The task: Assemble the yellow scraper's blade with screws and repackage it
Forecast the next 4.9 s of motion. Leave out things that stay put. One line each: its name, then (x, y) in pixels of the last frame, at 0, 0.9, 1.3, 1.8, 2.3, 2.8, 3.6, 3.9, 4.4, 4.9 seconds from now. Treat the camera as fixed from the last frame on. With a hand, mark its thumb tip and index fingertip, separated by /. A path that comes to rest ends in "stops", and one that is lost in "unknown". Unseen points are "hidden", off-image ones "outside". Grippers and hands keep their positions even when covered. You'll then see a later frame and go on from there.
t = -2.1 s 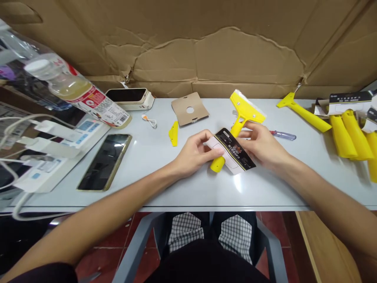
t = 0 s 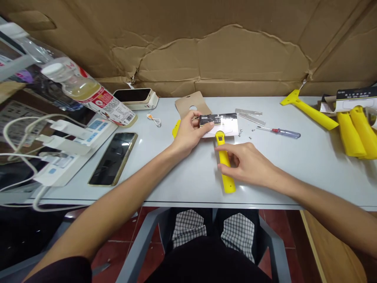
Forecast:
yellow scraper with fitted blade: (223, 154) (226, 153) (226, 152) (225, 148) (225, 148) (225, 148) (229, 146) (228, 146) (229, 145) (228, 150)
black and white packaging card: (219, 125) (222, 128) (223, 126) (221, 125) (221, 125) (221, 125) (225, 124) (223, 128) (226, 125) (228, 129)
left hand: (217, 124)/(203, 119) (217, 138)/(221, 133) (216, 139)/(221, 130) (203, 142)/(213, 132) (209, 163)/(211, 145) (212, 148)/(221, 136) (221, 122)/(220, 119) (219, 124)/(219, 119) (221, 121)/(223, 117) (224, 135)/(226, 124)
right hand: (222, 165)/(214, 153) (225, 161)/(219, 156) (224, 150)/(223, 141) (236, 146)/(231, 139) (240, 166)/(242, 147) (242, 162)/(241, 152) (234, 166)/(229, 157) (234, 167)/(229, 157) (228, 167)/(229, 155) (249, 159)/(244, 146)

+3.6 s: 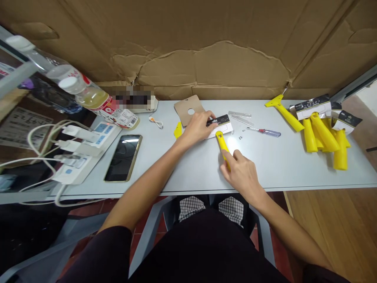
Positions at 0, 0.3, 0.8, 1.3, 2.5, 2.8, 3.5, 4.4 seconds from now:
yellow scraper with fitted blade: (223, 145) (222, 144) (223, 144) (223, 147) (223, 147) (223, 147) (223, 149) (225, 162)
black and white packaging card: (219, 126) (217, 129) (220, 126) (222, 129) (219, 130) (219, 130) (219, 130) (214, 154)
left hand: (216, 124)/(215, 120) (214, 126)/(213, 120) (216, 122)/(218, 118) (218, 135)/(220, 125) (201, 155)/(201, 140) (201, 155)/(200, 141) (213, 136)/(207, 120) (216, 157)/(222, 146)
right hand: (227, 161)/(223, 153) (227, 161)/(224, 154) (223, 162)/(223, 152) (239, 155)/(235, 145) (239, 158)/(238, 145) (236, 156)/(235, 147) (224, 157)/(221, 141) (234, 168)/(222, 156)

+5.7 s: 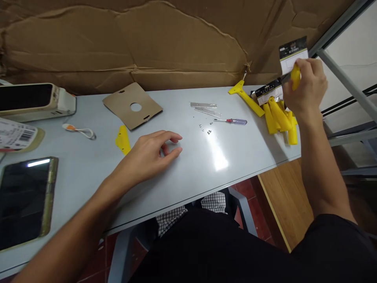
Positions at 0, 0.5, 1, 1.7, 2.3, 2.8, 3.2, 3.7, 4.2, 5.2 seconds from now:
yellow scraper with fitted blade: (296, 75) (275, 101) (269, 106) (267, 111) (260, 115) (254, 118) stops
black and white packaging card: (293, 56) (268, 92) (265, 96) (270, 96) (252, 102) stops
yellow scraper body: (247, 99) (247, 99) (247, 99) (247, 99) (247, 101) (239, 95) (245, 84) (189, 132) (183, 151) (180, 139)
left hand: (182, 148)/(181, 143) (181, 150)/(182, 144) (183, 151)/(182, 144) (182, 151)/(182, 145) (182, 151)/(183, 145) (182, 151)/(182, 145) (182, 151)/(182, 144) (162, 118)/(168, 120) (168, 134)/(171, 133) (162, 122)/(159, 129)
right hand: (300, 75)/(298, 73) (271, 102)/(273, 91) (265, 107)/(267, 98) (262, 112)/(262, 112) (255, 114)/(256, 108) (249, 109)/(251, 104) (253, 108)/(251, 100) (206, 158)/(205, 153) (184, 142)/(198, 145) (177, 156)/(183, 131)

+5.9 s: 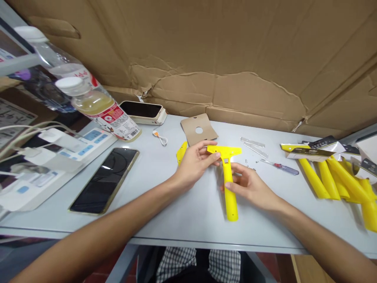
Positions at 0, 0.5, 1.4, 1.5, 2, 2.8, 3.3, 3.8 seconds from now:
yellow scraper body: (229, 181) (231, 174) (225, 183) (224, 184) (227, 188) (227, 190) (226, 195) (227, 197)
steel scraper blade: (256, 149) (256, 149) (256, 149) (256, 149) (254, 145) (244, 151) (239, 156) (233, 162)
left hand: (223, 154)/(218, 145) (205, 140)/(204, 137) (227, 157)/(223, 154) (226, 156)/(224, 157) (229, 162)/(228, 161) (233, 164)/(228, 161) (233, 168)/(231, 166) (238, 173)/(234, 168)
right hand: (222, 186)/(219, 171) (227, 176)/(230, 159) (221, 193)/(220, 168) (229, 198)/(222, 173) (259, 150)/(256, 146) (253, 153)/(245, 153) (247, 157)/(239, 153) (243, 162)/(236, 162)

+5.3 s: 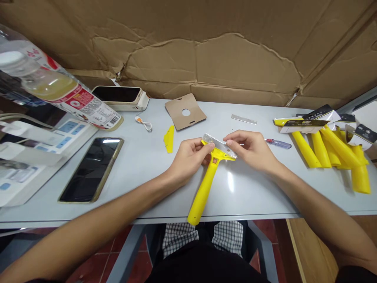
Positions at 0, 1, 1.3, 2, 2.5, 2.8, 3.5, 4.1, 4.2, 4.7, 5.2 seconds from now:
yellow scraper body: (208, 178) (208, 176) (209, 172) (211, 172) (214, 173) (218, 167) (219, 167) (217, 173) (217, 173) (217, 179) (217, 180)
steel scraper blade: (217, 144) (214, 141) (213, 136) (213, 137) (216, 139) (220, 133) (220, 134) (223, 137) (223, 137) (217, 141) (215, 141)
small yellow clamp plate: (169, 139) (169, 139) (169, 139) (169, 139) (169, 139) (169, 139) (188, 140) (210, 141) (211, 140) (213, 147) (212, 147)
left hand: (219, 143)/(218, 151) (214, 140)/(212, 147) (209, 136)/(208, 141) (210, 137)/(212, 142) (213, 138)/(214, 144) (185, 127)/(179, 125) unknown
right hand: (225, 143)/(223, 143) (224, 146)/(221, 141) (220, 144)/(222, 153) (218, 146)/(219, 148) (225, 140)/(223, 146) (228, 137)/(229, 142) (227, 136)/(228, 141) (224, 140)/(224, 146) (223, 141)/(224, 147) (222, 146)/(221, 149) (222, 147)/(221, 151)

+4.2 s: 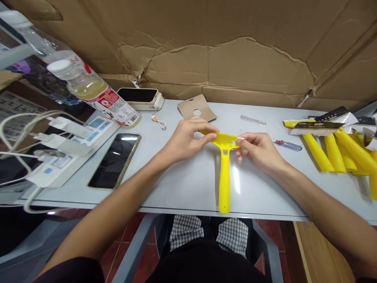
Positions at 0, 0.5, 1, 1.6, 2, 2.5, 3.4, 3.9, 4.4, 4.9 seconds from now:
steel scraper blade: (232, 136) (227, 139) (225, 139) (225, 138) (228, 135) (231, 135) (228, 132) (227, 137) stops
small yellow clamp plate: (221, 138) (224, 144) (222, 145) (222, 144) (223, 140) (215, 129) (207, 119) (219, 128) (218, 128) (215, 127)
left hand: (218, 135)/(220, 136) (222, 141)/(222, 145) (222, 147)/(219, 138) (222, 146)/(220, 134) (227, 144)/(221, 129) (218, 126)/(210, 123) (203, 115)/(201, 115) (223, 134)/(215, 127) (222, 134)/(216, 127) (218, 132)/(214, 125)
right hand: (232, 140)/(232, 146) (231, 145)/(230, 148) (231, 145)/(229, 150) (235, 140)/(234, 151) (236, 140)/(235, 144) (236, 135)/(237, 139) (238, 135)/(238, 135) (236, 137)/(234, 138) (236, 136)/(238, 131) (237, 138)/(241, 131)

